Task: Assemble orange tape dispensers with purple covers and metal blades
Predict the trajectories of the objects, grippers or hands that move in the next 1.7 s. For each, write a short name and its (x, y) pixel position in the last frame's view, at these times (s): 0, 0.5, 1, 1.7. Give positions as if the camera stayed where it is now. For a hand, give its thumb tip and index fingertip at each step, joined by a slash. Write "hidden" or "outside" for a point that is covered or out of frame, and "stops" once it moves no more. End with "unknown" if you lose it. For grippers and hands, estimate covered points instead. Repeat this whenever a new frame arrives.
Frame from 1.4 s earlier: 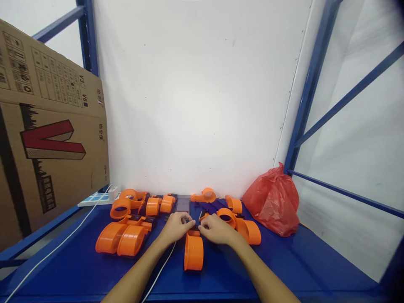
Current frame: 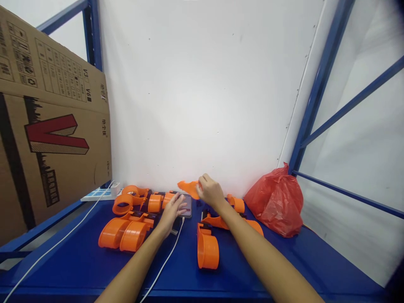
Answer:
orange tape dispenser body: (191, 188) (168, 205) (168, 207) (177, 218)
small metal blade: (174, 231) (174, 231) (182, 214) (192, 191)
left hand: (184, 195)/(183, 194) (166, 191)/(172, 195) (166, 190)/(167, 195) (178, 194)/(177, 195)
right hand: (199, 184)/(199, 185) (180, 204)/(184, 209) unknown

